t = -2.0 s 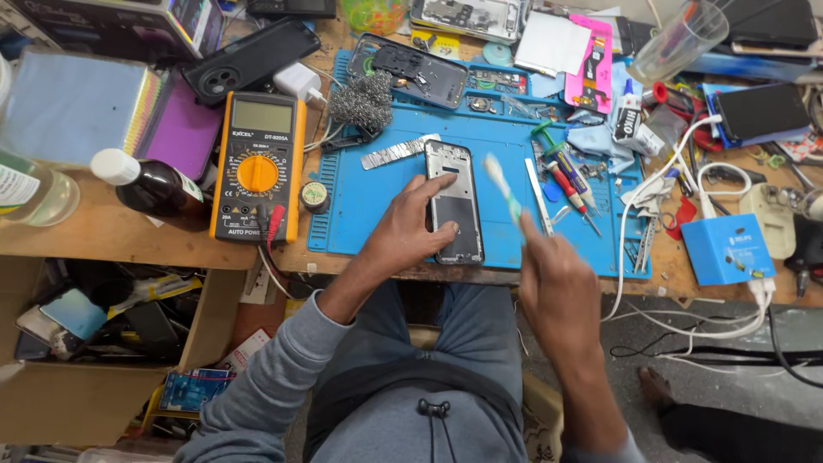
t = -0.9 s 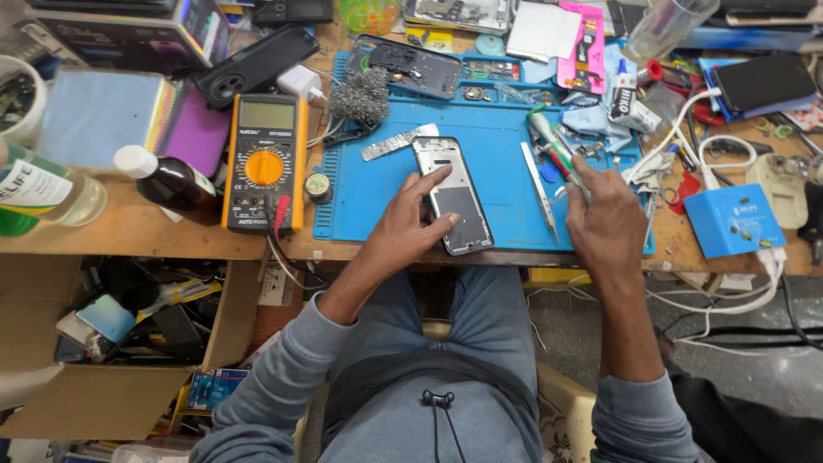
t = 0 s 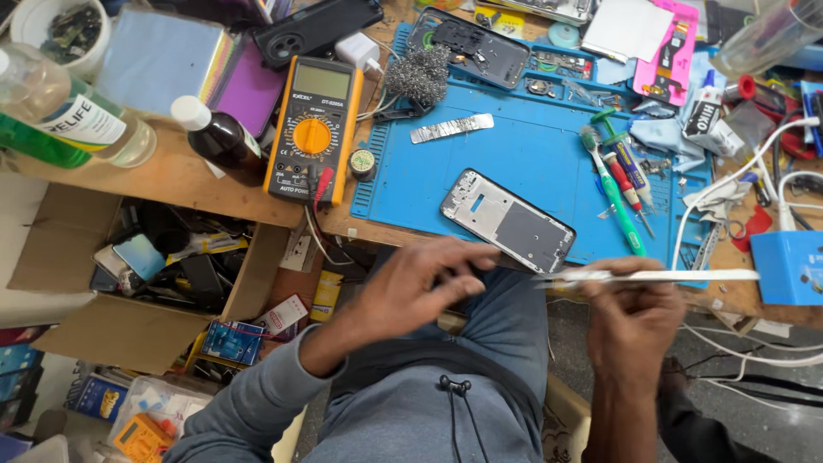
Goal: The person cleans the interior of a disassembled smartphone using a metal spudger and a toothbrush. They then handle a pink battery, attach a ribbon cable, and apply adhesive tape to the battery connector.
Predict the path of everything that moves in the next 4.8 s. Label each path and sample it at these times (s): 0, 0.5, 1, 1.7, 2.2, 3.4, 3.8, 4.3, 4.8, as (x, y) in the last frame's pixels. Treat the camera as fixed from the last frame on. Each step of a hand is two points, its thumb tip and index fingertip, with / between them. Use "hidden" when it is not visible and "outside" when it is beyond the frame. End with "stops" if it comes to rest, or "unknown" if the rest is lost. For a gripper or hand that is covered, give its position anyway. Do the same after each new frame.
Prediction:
black and silver smartphone frame: (508, 221) (500, 221) (489, 210) (484, 205) (481, 202) (493, 203) (499, 201) (503, 199) (505, 196)
silver metal tweezers: (649, 277) (613, 227) (542, 186) (535, 186) (528, 198) (534, 184) (549, 176) (564, 189) (587, 200)
left hand: (476, 286)/(497, 247) (460, 261)/(467, 219) (474, 258)/(483, 212) (466, 240)/(478, 206) (464, 232)/(476, 204) (475, 236)/(485, 206) (481, 241)/(489, 204) (484, 242)/(492, 205) (486, 239)/(496, 201)
right hand: (586, 282)/(607, 271) (554, 215)/(569, 198) (481, 180)/(478, 169) (474, 178)/(471, 167) (465, 185)/(461, 172) (483, 167)/(476, 157) (499, 160)/(496, 152) (513, 169)/(511, 159) (530, 175)/(529, 165)

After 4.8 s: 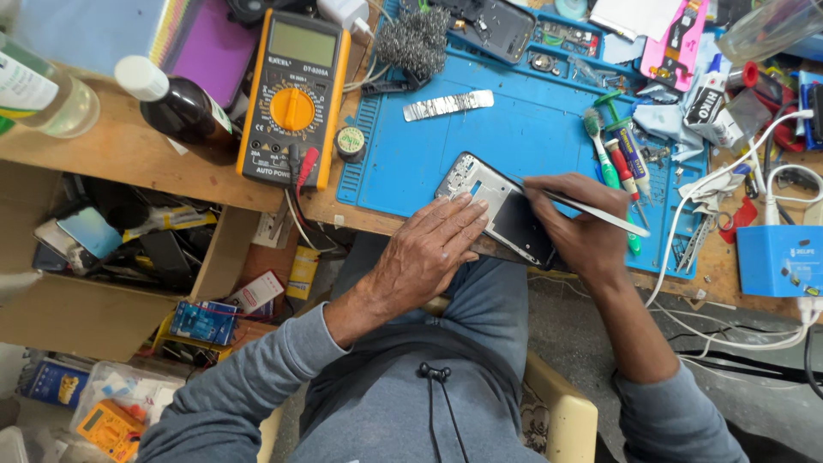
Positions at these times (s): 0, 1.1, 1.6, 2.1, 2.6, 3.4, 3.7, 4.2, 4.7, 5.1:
black and silver smartphone frame: (498, 210) (512, 239) (507, 236) (496, 236) (522, 243) (529, 213) (524, 210) (519, 206) stops
silver metal tweezers: (584, 208) (590, 225) (554, 188) (536, 195) (665, 270) (659, 306) (550, 247) (543, 247) (539, 253) (512, 264)
left hand: (472, 259)/(486, 215) (477, 270)/(494, 243) (466, 260)/(492, 238) (466, 259)/(489, 240) (476, 255)/(495, 203) (513, 259)/(475, 184) (494, 273)/(462, 187) (487, 269)/(455, 182) (486, 271)/(455, 185) (478, 259)/(452, 180)
right hand: (528, 187)/(528, 175) (536, 208)/(536, 197) (506, 183)/(504, 174) (490, 183)/(491, 173) (624, 240)/(636, 219) (625, 262)/(631, 247) (516, 217)/(521, 202) (504, 214)/(508, 200) (499, 219)/(503, 205) (488, 223)/(492, 211)

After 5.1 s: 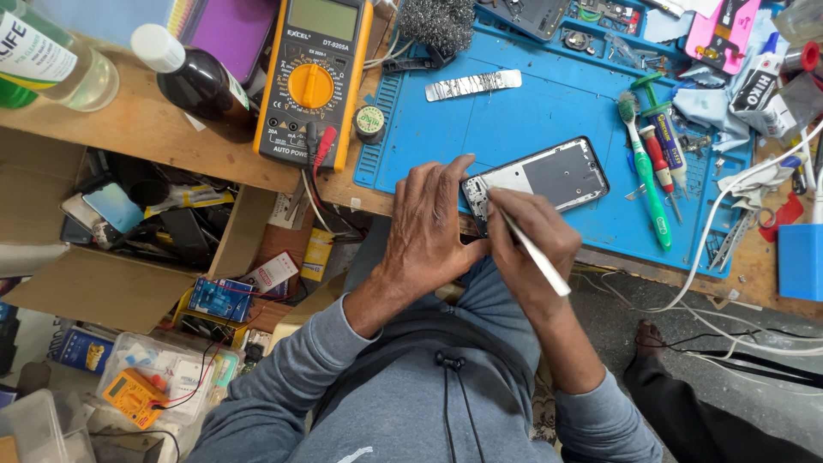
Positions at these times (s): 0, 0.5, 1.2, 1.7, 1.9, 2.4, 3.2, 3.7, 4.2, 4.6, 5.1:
green and white toothbrush: (646, 171) (646, 171) (646, 171) (646, 171) (646, 171) (646, 171) (646, 171) (646, 171) (718, 169) (521, 220) (540, 215)
silver metal tweezers: (527, 244) (520, 251) (623, 211) (613, 221) (541, 252) (535, 243) (542, 237) (663, 221) (630, 213) stops
left hand: (492, 238)/(468, 154) (491, 237)/(469, 156) (498, 249)/(474, 163) (498, 248)/(476, 167) (504, 248)/(476, 159) (499, 248)/(455, 133) (508, 254)/(449, 134) (489, 241)/(463, 137) (478, 244)/(457, 134) (480, 244)/(443, 126) (474, 247)/(447, 135)
right hand: (504, 201)/(509, 188) (509, 201)/(513, 190) (569, 178)/(573, 167) (564, 184)/(571, 171) (516, 207)/(519, 193) (488, 209)/(491, 194) (487, 213)/(491, 197) (624, 207)/(637, 234) (721, 195)/(736, 154) (552, 238)/(540, 204) (611, 240)/(592, 207)

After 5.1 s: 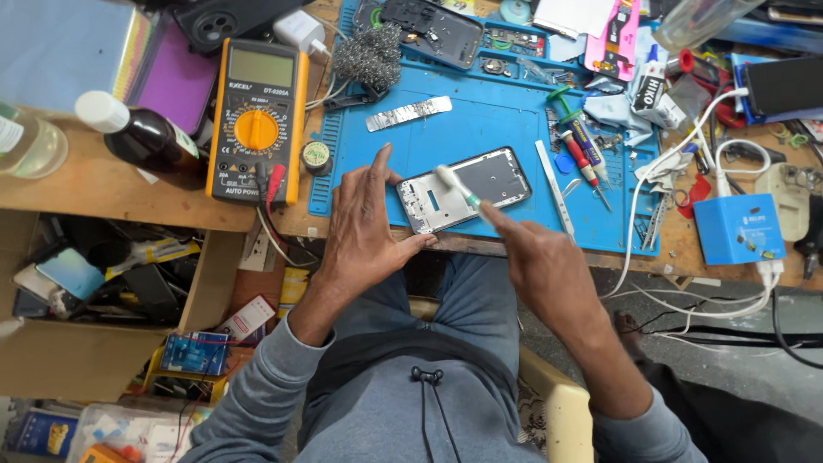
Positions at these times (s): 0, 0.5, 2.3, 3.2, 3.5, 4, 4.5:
black and silver smartphone frame: (463, 190) (467, 194) (483, 182) (466, 184) (458, 180) stops
green and white toothbrush: (485, 210) (542, 191) (557, 171) stops
silver metal tweezers: (556, 190) (556, 190) hidden (529, 176) (495, 167) (482, 175) (511, 150)
left hand: (427, 243)/(383, 144) (432, 243)/(391, 149) (469, 169)/(469, 132) (437, 164)/(439, 131) stops
right hand: (544, 219)/(523, 193) (568, 220)/(553, 192) (595, 223)/(583, 194) (479, 164)/(484, 146) (446, 149)/(446, 130) (436, 152)/(437, 133) (467, 129)/(468, 113)

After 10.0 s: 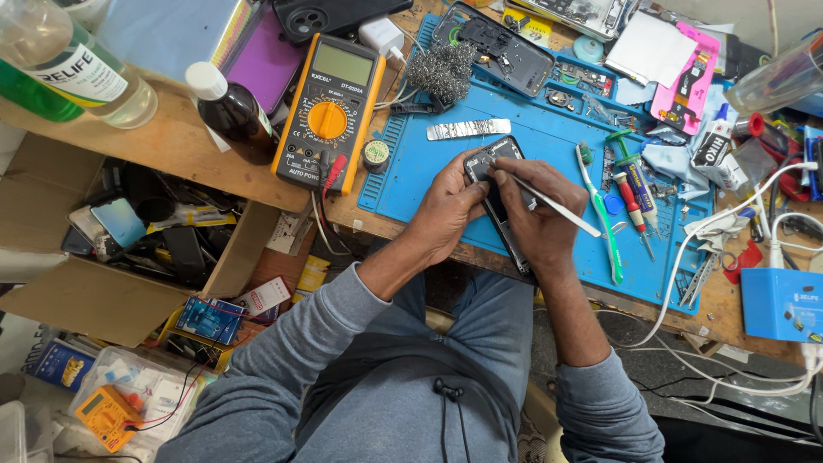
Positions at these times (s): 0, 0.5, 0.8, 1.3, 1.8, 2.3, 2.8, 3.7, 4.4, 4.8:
silver metal tweezers: (548, 202) (544, 201) (538, 210) (525, 223) (558, 199) (532, 194) (529, 195) (524, 208) (523, 213) (521, 216)
right hand: (497, 174)/(499, 158) (494, 173)/(496, 157) (489, 178)/(491, 163) (485, 186)/(486, 169) (502, 176)/(505, 160) (483, 169)/(484, 153) (484, 166)/(483, 150) (479, 174)/(481, 161) (477, 180)/(477, 169) (475, 184)/(475, 173)

